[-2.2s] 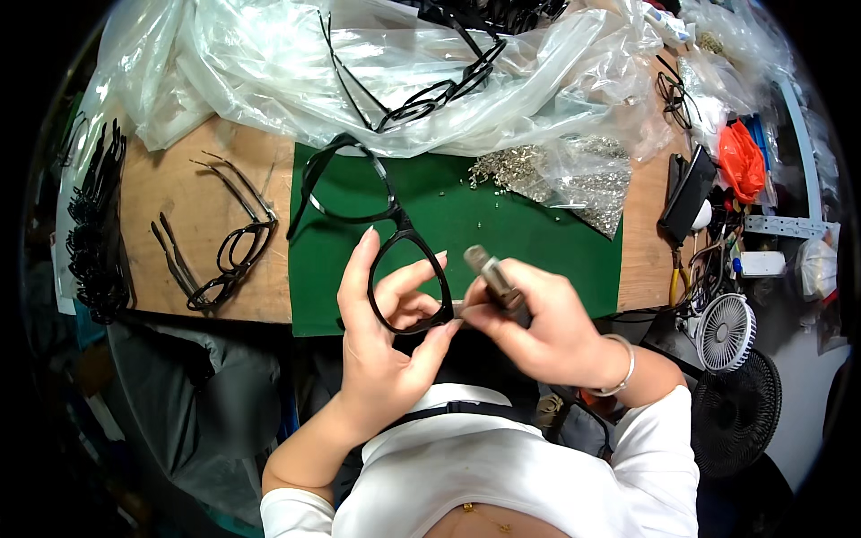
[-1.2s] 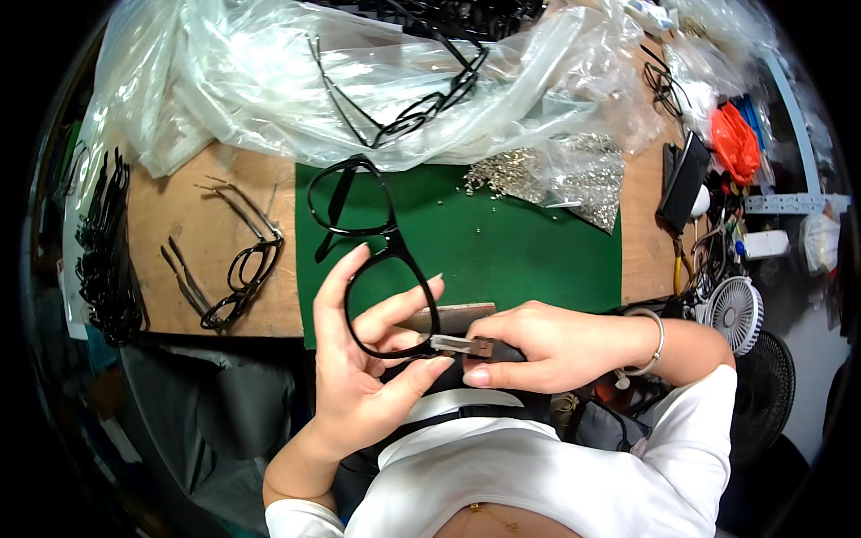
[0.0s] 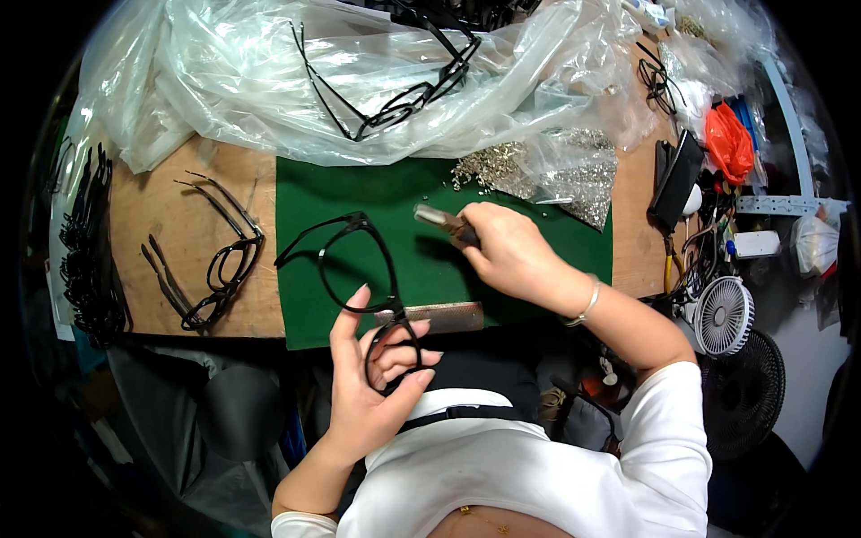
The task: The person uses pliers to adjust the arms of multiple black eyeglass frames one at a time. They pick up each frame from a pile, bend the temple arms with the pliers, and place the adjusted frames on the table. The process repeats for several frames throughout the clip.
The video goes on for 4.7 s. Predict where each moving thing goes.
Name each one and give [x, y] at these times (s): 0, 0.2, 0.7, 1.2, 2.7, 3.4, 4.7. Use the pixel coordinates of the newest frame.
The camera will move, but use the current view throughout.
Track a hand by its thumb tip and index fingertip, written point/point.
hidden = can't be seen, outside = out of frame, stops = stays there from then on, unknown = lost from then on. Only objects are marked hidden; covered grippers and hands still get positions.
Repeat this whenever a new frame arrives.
metal pliers with dark handles: [456, 227] [448, 235] [479, 256] [459, 268] [470, 278] [491, 287] [494, 258]
black eyeglass frame: [397, 309] [403, 310] [430, 326] [427, 380] [247, 260] [208, 271] [208, 271]
black eyeglass frame: [414, 101] [414, 101] [414, 101] [414, 101] [414, 101] [415, 84] [378, 242]
left hand: [426, 374]/[359, 289] [410, 354]/[402, 331] [452, 343]/[426, 290] [440, 386]/[423, 319] [265, 275]/[254, 246] [400, 84]/[389, 84] [435, 334]/[348, 260]
right hand: [468, 245]/[475, 232] [466, 246]/[471, 234] [436, 284]/[443, 284] [435, 318]/[436, 312] [462, 304]/[472, 286] [484, 308]/[490, 292] [482, 279]/[489, 263]

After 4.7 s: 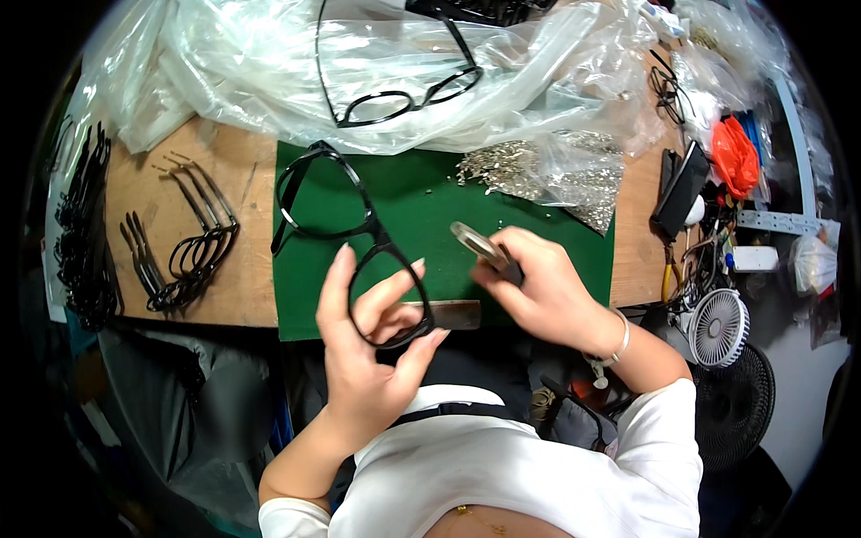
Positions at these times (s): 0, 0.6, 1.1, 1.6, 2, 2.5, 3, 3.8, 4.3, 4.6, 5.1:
metal pliers with dark handles: [496, 258] [468, 279] [479, 343] [452, 344] [491, 265] [509, 224] [496, 266] [490, 259] [477, 263] [487, 263] [479, 269]
black eyeglass frame: [379, 235] [401, 224] [372, 245] [394, 241] [398, 230] [408, 299] [440, 333] [447, 340] [446, 369] [445, 360] [444, 368]
left hand: [433, 333]/[348, 252] [442, 340]/[370, 239] [422, 378]/[338, 252] [422, 360]/[348, 248] [436, 334]/[372, 232] [430, 374]/[372, 279] [444, 346]/[423, 292] [456, 355]/[435, 298] [453, 382]/[435, 310] stops
right hand: [484, 278]/[492, 263] [434, 323]/[443, 326] [466, 382]/[466, 367] [446, 384]/[467, 353] [488, 283]/[506, 229] [508, 243]/[518, 233] [478, 293]/[483, 275] [454, 287]/[449, 286] [451, 296]/[449, 308] [450, 300]/[449, 297] [448, 302]/[439, 301]

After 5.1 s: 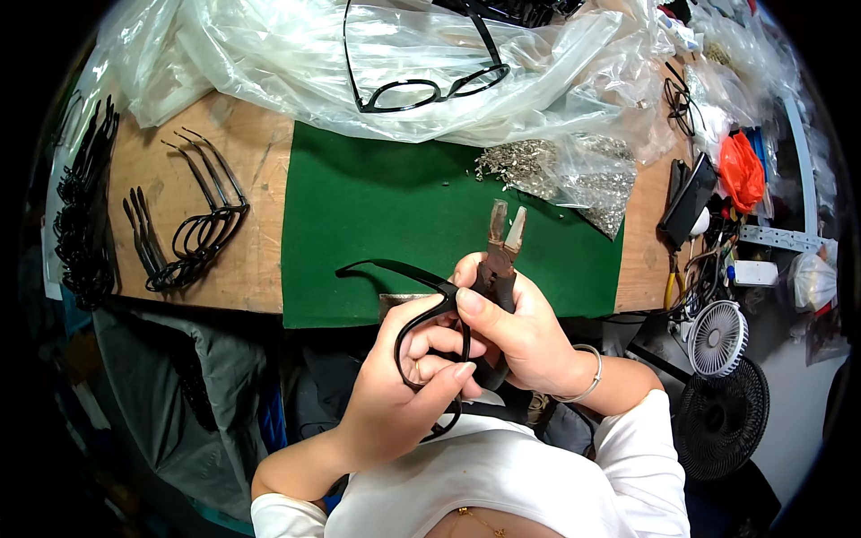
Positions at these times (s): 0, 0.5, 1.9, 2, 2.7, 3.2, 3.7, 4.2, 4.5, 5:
metal pliers with dark handles: [498, 261] [503, 261] [483, 343] [480, 342] [480, 274] [476, 263] [504, 261] [489, 223] [484, 262] [482, 207]
black eyeglass frame: [457, 360] [457, 362] [420, 405] [420, 406] [418, 403] [235, 246] [223, 236] [213, 228] [208, 223] [208, 223]
black eyeglass frame: [445, 95] [445, 95] [445, 95] [445, 95] [445, 95] [445, 95] [445, 95] [379, 134] [369, 277] [379, 261]
left hand: [462, 371]/[444, 298] [463, 375]/[445, 300] [432, 405]/[440, 351] [432, 405]/[439, 351] [433, 394]/[435, 321] [269, 240]/[263, 200] [298, 143]/[275, 106] [267, 195]/[307, 186] [397, 370]/[337, 284] [425, 365]/[339, 258]
right hand: [466, 293]/[455, 292] [475, 294]/[462, 296] [472, 374]/[483, 359] [471, 373]/[483, 357] [468, 309]/[474, 287] [464, 291]/[471, 276] [487, 290]/[491, 279] [498, 235]/[500, 202] [502, 268]/[501, 223] [490, 225]/[498, 214]

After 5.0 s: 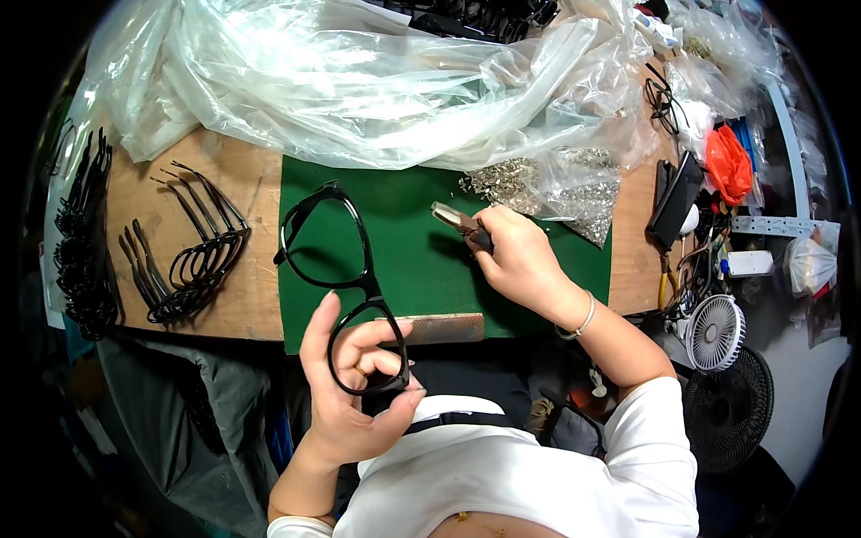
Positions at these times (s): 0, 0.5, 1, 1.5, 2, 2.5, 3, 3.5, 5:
metal pliers with dark handles: [470, 227] [463, 229] [491, 283] [488, 311] [467, 368] [477, 296] [475, 242] [476, 243] [492, 299]
black eyeglass frame: [371, 289] [383, 262] [384, 249] [395, 251] [400, 261] [398, 251] [412, 330] [434, 353] [430, 398]
left hand: [422, 385]/[333, 291] [433, 360]/[356, 276] [447, 341]/[367, 271] [437, 381]/[351, 269] [443, 388]/[359, 270] [440, 361]/[373, 258] [432, 417]/[384, 318] [437, 368]/[425, 322] [438, 406]/[429, 337]
right hand: [478, 244]/[485, 233] [474, 242]/[481, 232] [449, 321]/[456, 319] [464, 362]/[459, 350] [457, 399]/[476, 376] [476, 318]/[483, 264] [478, 259]/[488, 249] [483, 259]/[487, 248] [467, 345]/[464, 340]

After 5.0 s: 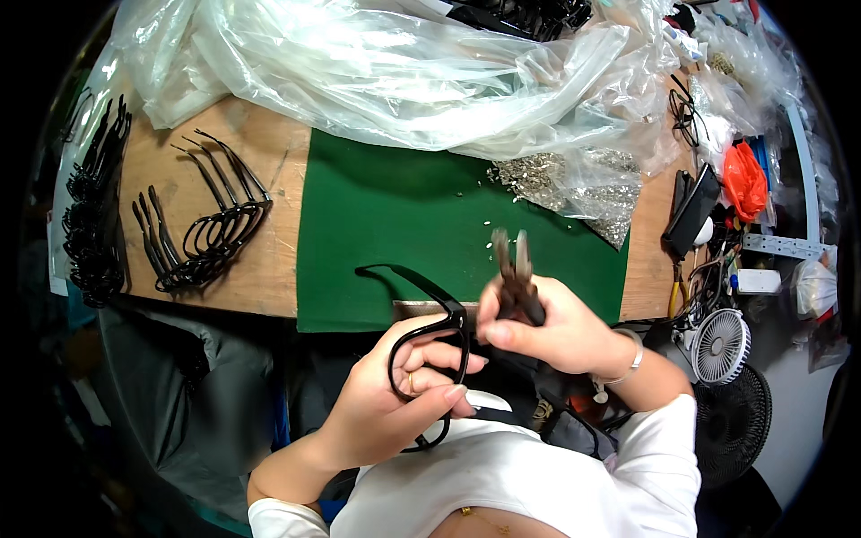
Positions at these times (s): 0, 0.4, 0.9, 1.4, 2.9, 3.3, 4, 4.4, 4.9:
metal pliers with dark handles: [518, 286] [499, 340] [495, 332] [504, 266] hidden hidden [623, 112] [591, 26] [546, 1]
black eyeglass frame: [445, 385] [434, 396] [449, 393] [363, 266] hidden hidden hidden hidden hidden
small stack of black eyeglass frames: [210, 257] [210, 257] [210, 257] [210, 257] [103, 206] hidden hidden hidden hidden
left hand: [456, 392]/[452, 321] [443, 402]/[450, 348] [457, 394]/[460, 340] [372, 297]/[361, 243] [114, 161]/[115, 155] [330, 34]/outside outside outside outside
right hand: [491, 331]/[486, 326] [485, 372]/[492, 356] [486, 365]/[502, 348] [488, 297]/[496, 285] [453, 273]/[465, 277] [491, 286]/[485, 267] [605, 109]/[583, 123] [572, 11]/[574, 21] outside/[505, 2]

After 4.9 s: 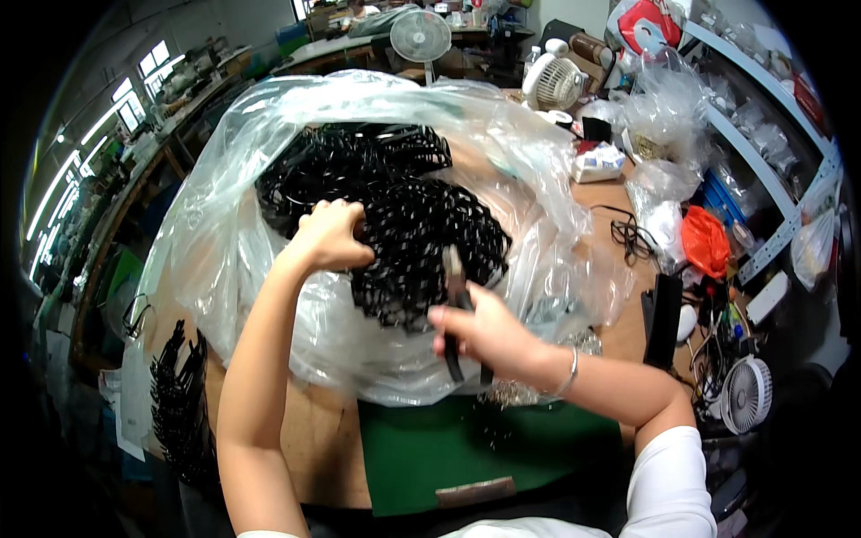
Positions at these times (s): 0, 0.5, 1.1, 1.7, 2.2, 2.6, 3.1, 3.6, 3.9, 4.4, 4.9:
metal pliers with dark handles: [457, 293] [479, 419] [512, 459] [528, 431] [503, 430] [507, 436] [492, 462] [489, 495] [487, 517] [490, 502] [500, 436]
large bundle of black eyeglass frames: [425, 250] [412, 344] [415, 360] stops
black eyeglass frame: hidden hidden hidden [404, 479] [419, 472] [424, 464] [432, 456] [424, 469] [429, 468] [432, 464] [432, 480]
left hand: [362, 258]/[354, 236] [349, 374]/[328, 342] [402, 375]/[399, 381] [435, 522]/[373, 479] [463, 517]/[408, 480] [469, 507]/[412, 473] [482, 500]/[425, 471] [460, 531]/[404, 476] [460, 529]/[408, 473] [460, 520]/[416, 468] [458, 521]/[420, 488]
right hand: [431, 314]/[436, 303] [468, 447]/[470, 437] [523, 462]/[512, 451] [533, 446]/[527, 432] [518, 438]/[518, 429] [511, 447]/[517, 438] [477, 490]/[484, 491] [486, 523]/[492, 519] [482, 537]/[496, 528] [490, 524]/[499, 512] [508, 446]/[512, 439]

